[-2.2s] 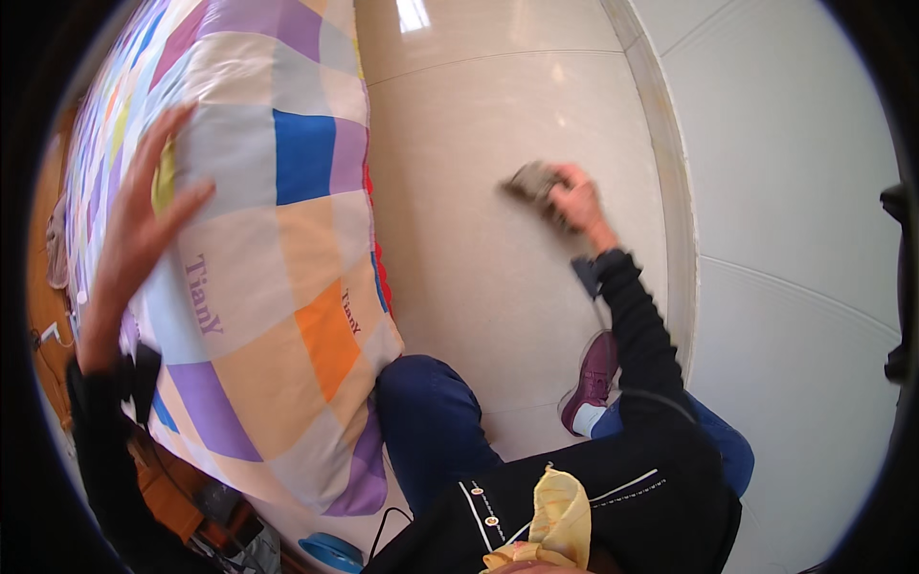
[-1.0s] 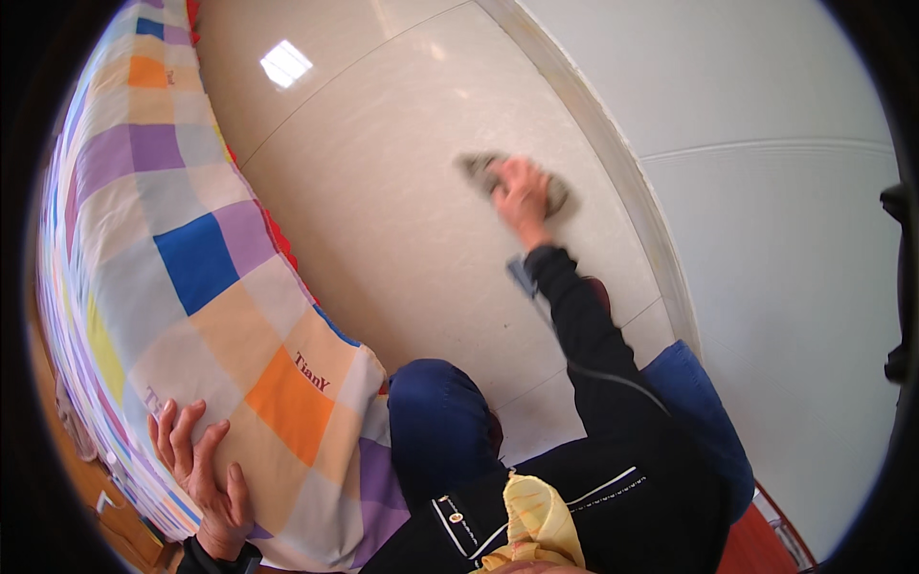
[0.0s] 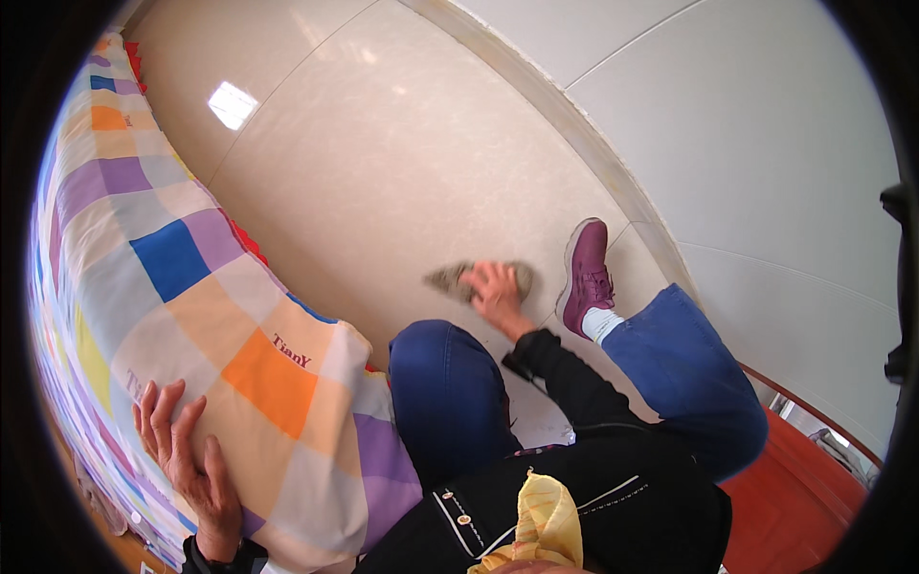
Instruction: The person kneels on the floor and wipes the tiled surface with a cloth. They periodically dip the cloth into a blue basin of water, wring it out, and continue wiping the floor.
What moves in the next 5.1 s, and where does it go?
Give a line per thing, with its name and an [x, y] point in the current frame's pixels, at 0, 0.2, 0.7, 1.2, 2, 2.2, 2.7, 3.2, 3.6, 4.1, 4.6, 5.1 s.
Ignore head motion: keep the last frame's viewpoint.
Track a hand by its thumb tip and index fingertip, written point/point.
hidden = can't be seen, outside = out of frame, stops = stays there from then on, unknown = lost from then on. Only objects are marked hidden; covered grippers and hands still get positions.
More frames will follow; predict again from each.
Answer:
gray-brown cleaning cloth: [481, 281] [492, 325] [560, 191] [552, 172] [488, 165] [457, 201] [434, 328] [329, 166] [366, 265] [483, 419] [502, 267] [525, 415]
left hand: [203, 444]/[194, 409] [205, 443]/[198, 405] [185, 434]/[174, 399] [225, 476]/[178, 441] [226, 465]/[183, 432] [225, 462]/[181, 429] [292, 494]/[232, 483] [310, 510]/[246, 496] [295, 510]/[247, 498] unknown
right hand: [474, 294]/[463, 279] [469, 340]/[462, 327] [572, 191]/[581, 169] [559, 172]/[558, 150] [485, 163]/[486, 145] [448, 204]/[446, 194] [437, 321]/[425, 311] [332, 178]/[325, 157] [357, 286]/[333, 282] [486, 426]/[473, 428] [493, 274]/[488, 255] [525, 419]/[518, 409]

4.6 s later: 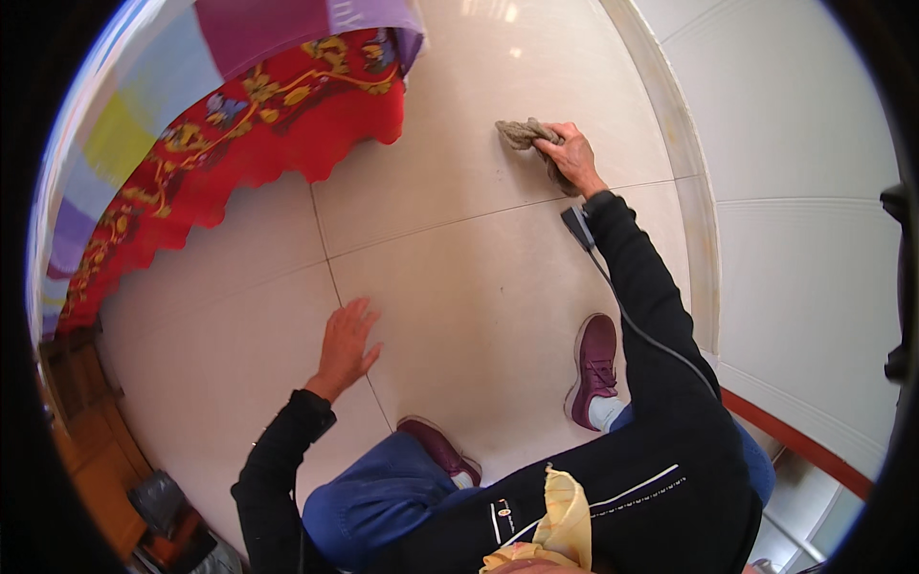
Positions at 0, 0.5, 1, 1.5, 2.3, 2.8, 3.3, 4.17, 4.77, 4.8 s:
gray-brown cleaning cloth: [543, 146] [477, 337] [485, 220] [513, 224] [466, 354] [652, 335] [646, 268] [640, 175] [493, 342] [493, 354]
left hand: [377, 343]/[376, 312] [393, 319]/[389, 289] [391, 323]/[387, 293] [395, 322]/[391, 292] [392, 314]/[385, 284] [384, 307]/[381, 276] [416, 351]/[405, 334] [418, 357]/[407, 341] stops
right hand: [532, 146]/[535, 130] [473, 344]/[473, 322] [486, 216]/[483, 197] [516, 222]/[512, 204] [475, 358]/[473, 339] [641, 320]/[642, 311] [645, 252]/[655, 249] [639, 160]/[649, 155] [480, 349]/[481, 342] [480, 362]/[482, 356]

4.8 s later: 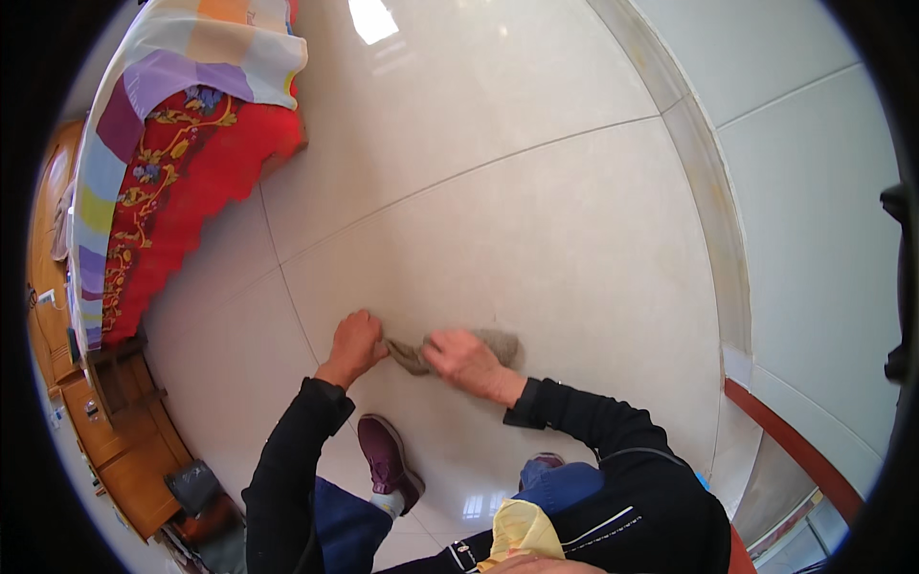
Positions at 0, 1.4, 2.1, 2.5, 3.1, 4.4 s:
gray-brown cleaning cloth: [452, 352] [670, 270] [684, 286] [533, 392] [671, 280] [456, 432]
left hand: [386, 352]/[374, 339] [375, 341]/[363, 325] [371, 337]/[359, 321] [372, 339]/[363, 323] [311, 473]/[303, 457] [442, 528]/[448, 522]
right hand: [438, 359]/[437, 353] [646, 273]/[661, 262] [672, 289]/[688, 281] [525, 390]/[528, 374] [662, 281]/[681, 263] [470, 444]/[442, 425]

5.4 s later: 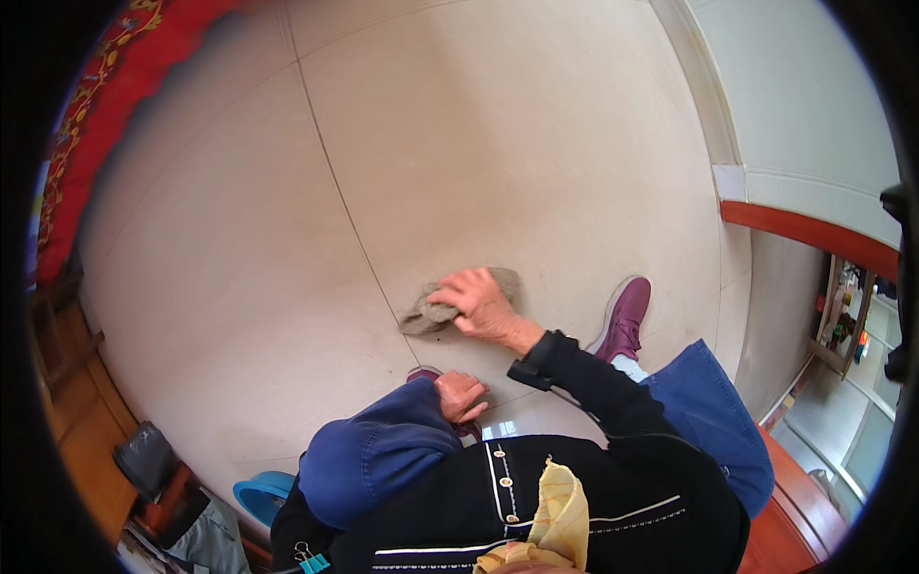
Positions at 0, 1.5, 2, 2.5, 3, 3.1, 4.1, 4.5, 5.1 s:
gray-brown cleaning cloth: [454, 300] [488, 312] [500, 274] [483, 238] [593, 233] [589, 226] [475, 302] [589, 213] [440, 317]
right hand: [462, 306]/[437, 291] [508, 303]/[485, 282] [521, 284]/[503, 260] [496, 264]/[490, 241] [591, 238]/[597, 219] [583, 240]/[589, 222] [491, 294]/[477, 277] [588, 209]/[606, 184] [447, 316]/[427, 306]

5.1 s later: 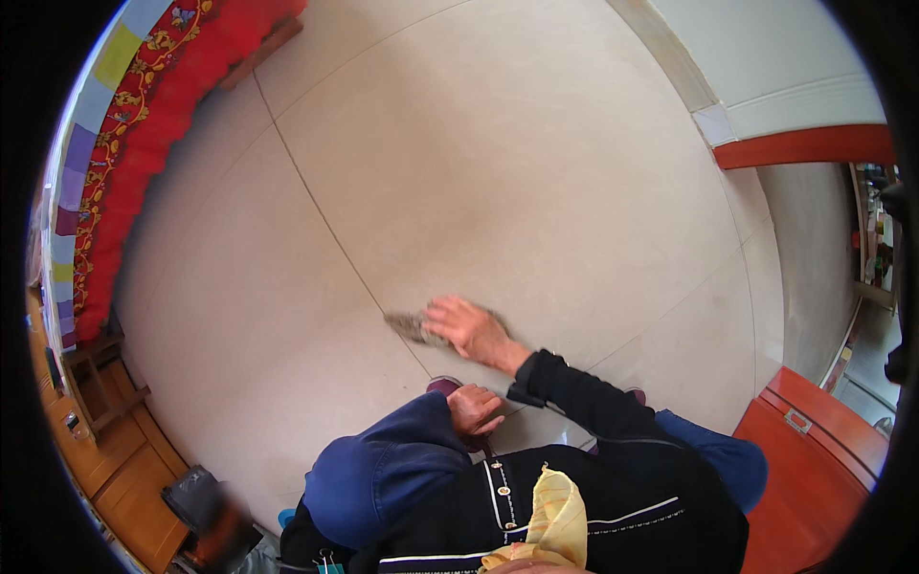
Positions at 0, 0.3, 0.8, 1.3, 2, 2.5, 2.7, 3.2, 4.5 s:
gray-brown cleaning cloth: [442, 329] [543, 317] [596, 334] [550, 352] [630, 235] [548, 78] [538, 68] [657, 176] [650, 321]
left hand: [500, 419]/[495, 408] [492, 396]/[494, 381] [588, 330]/[552, 302] [495, 333]/[482, 300] [643, 226]/[609, 199] [563, 79]/[531, 50] [561, 70]/[536, 40] [658, 208]/[672, 179] [637, 322]/[651, 300]
right hand: [450, 327]/[428, 320] [541, 302]/[524, 279] [629, 322]/[604, 309] [544, 352]/[533, 338] [627, 261]/[620, 234] [670, 228]/[689, 203] [670, 230]/[689, 203] [700, 227]/[705, 207] [702, 227]/[703, 210]

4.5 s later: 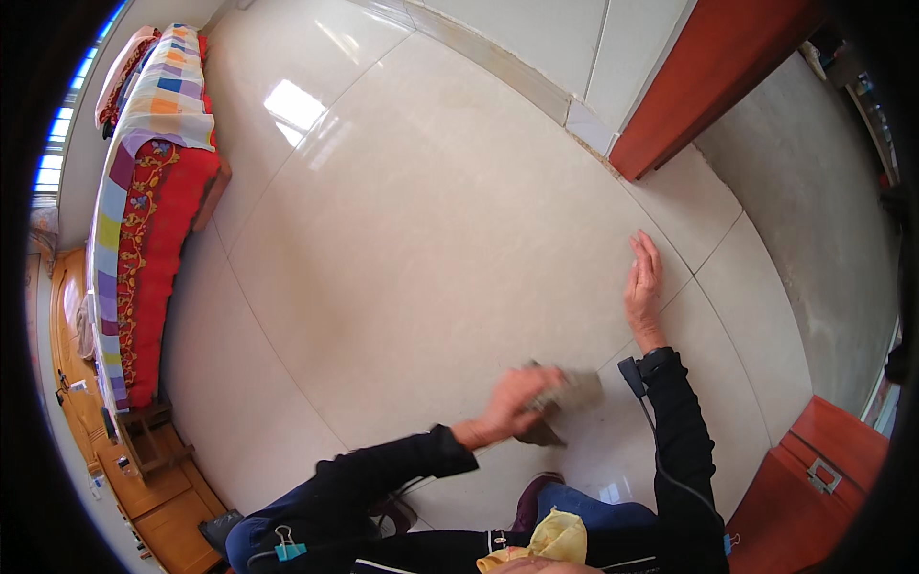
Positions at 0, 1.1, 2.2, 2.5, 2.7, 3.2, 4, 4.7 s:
gray-brown cleaning cloth: [554, 400] [585, 244] [445, 268] [548, 415] [516, 413] [506, 325] [384, 368] [353, 348]
left hand: [540, 402]/[552, 376] [606, 277]/[619, 244] [465, 283]/[468, 256] [550, 436]/[573, 417] [514, 408]/[518, 382] [519, 339]/[539, 312] [400, 372]/[390, 351] [358, 342]/[345, 325]
right hand: [637, 264]/[633, 241] [645, 261]/[647, 234] [640, 345]/[632, 335] [643, 347]/[634, 335] [649, 352]/[640, 340] [649, 333]/[639, 323] [541, 324]/[528, 319] [539, 341]/[527, 334]

